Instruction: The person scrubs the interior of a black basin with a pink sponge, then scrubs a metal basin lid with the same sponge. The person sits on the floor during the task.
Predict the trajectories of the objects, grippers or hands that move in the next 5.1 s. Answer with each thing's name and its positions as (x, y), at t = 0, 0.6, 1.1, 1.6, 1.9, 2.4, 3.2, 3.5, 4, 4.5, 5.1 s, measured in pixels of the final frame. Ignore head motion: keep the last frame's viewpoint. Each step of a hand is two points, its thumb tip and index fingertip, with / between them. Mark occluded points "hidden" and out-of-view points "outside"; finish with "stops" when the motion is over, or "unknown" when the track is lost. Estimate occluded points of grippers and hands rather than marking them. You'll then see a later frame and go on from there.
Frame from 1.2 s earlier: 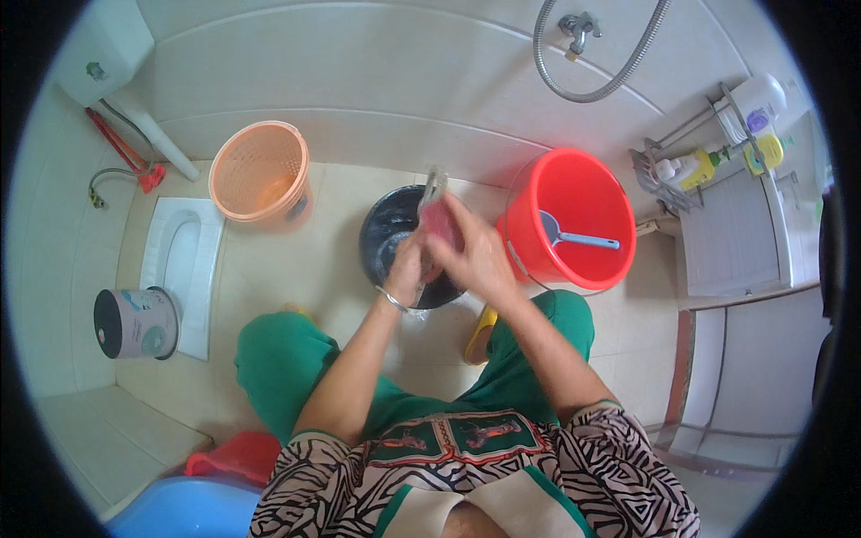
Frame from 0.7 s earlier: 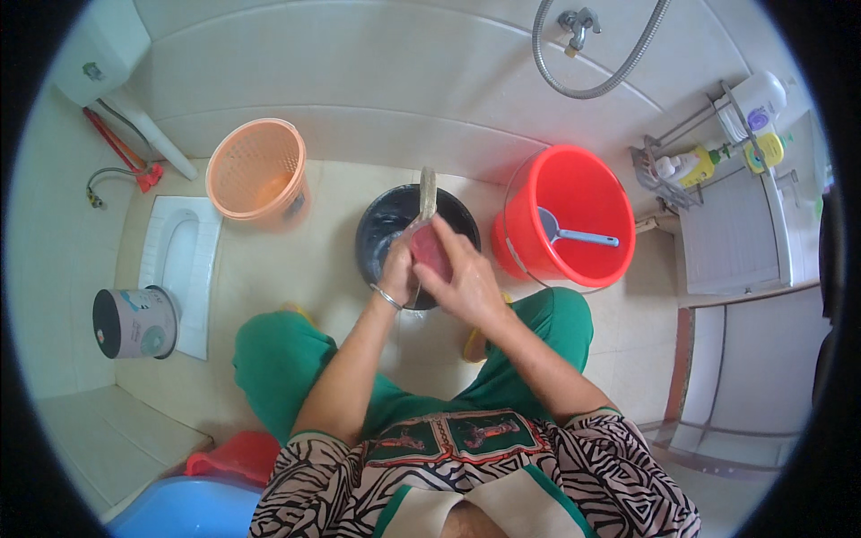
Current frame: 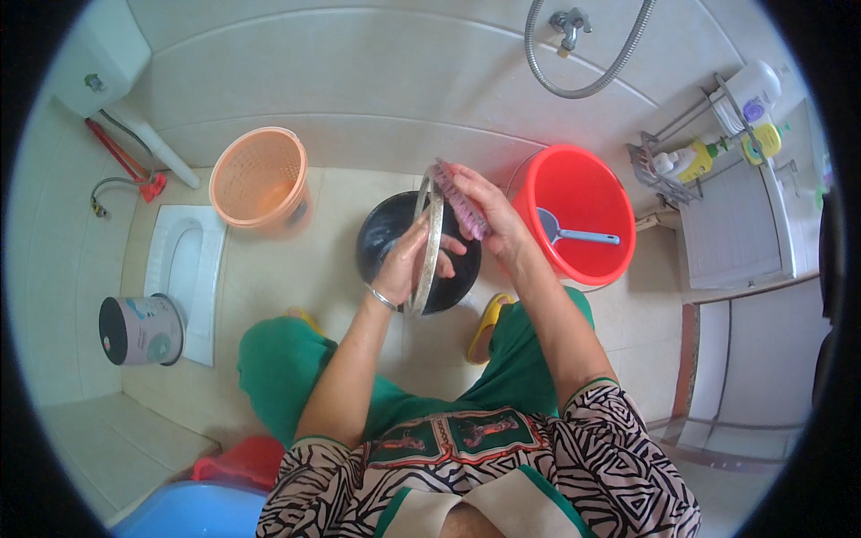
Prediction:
pink scrub brush: (459, 200) (442, 205) (438, 223) (431, 250) (450, 178) (444, 193) (463, 219) (441, 228) (433, 243) (429, 238) (483, 202)
metallic ring-shaped lid rim: (426, 241) (422, 240) (423, 236) (424, 231) (425, 242) (421, 250) (427, 246) (436, 230) (434, 239) (428, 240) (412, 222)
left hand: (423, 223)/(443, 207) (430, 235)/(449, 227) (418, 233)/(438, 230) (409, 227)/(427, 223) (416, 235)/(435, 223) (412, 233)/(435, 230) (422, 217)/(441, 206) (426, 234)/(436, 219) (413, 235)/(426, 217) (413, 232)/(422, 216) (359, 202)/(380, 187)
right hand: (461, 174)/(449, 168) (434, 221)/(452, 179) (433, 234)/(449, 196) (424, 257)/(443, 208) (437, 185)/(452, 170) (437, 196)/(450, 176) (460, 200)/(455, 177) (435, 239)/(453, 188) (425, 254)/(443, 204) (427, 248)/(441, 203) (485, 179)/(472, 181)

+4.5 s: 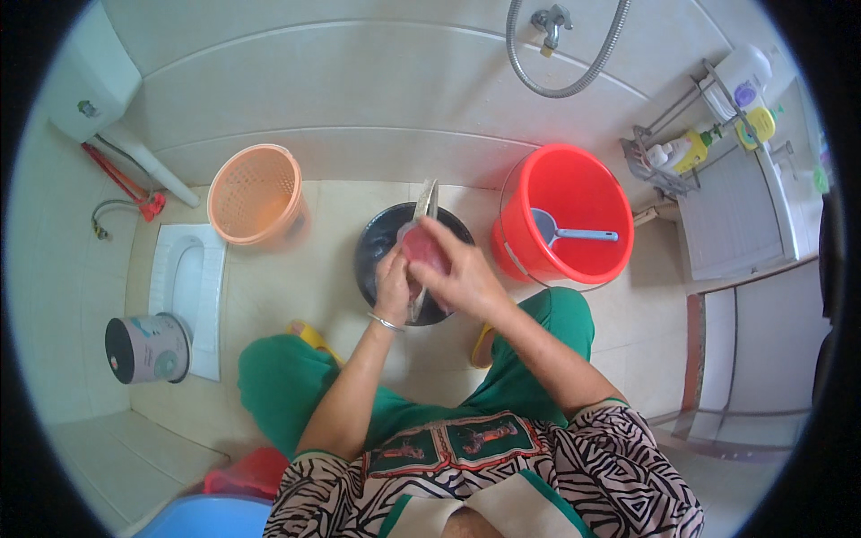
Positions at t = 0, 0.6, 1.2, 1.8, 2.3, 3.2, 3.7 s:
pink scrub brush: (422, 247) (476, 207) (459, 226) (468, 209) (476, 221) (437, 183) (452, 180)
metallic ring-shaped lid rim: (422, 249) (405, 233) (386, 230) (382, 203) (437, 224) (387, 216) (419, 219)
left hand: (407, 242)/(416, 225) (351, 215)/(372, 199) (308, 208)/(336, 185) (379, 221)/(390, 218) (425, 250)/(429, 235) (419, 263)/(423, 249) (405, 262)/(408, 245)
right hand: (420, 258)/(433, 211) (477, 184)/(464, 187) (448, 217)/(445, 215) (462, 201)/(455, 197) (457, 204)/(456, 196) (426, 201)/(441, 165) (425, 191)/(443, 171)

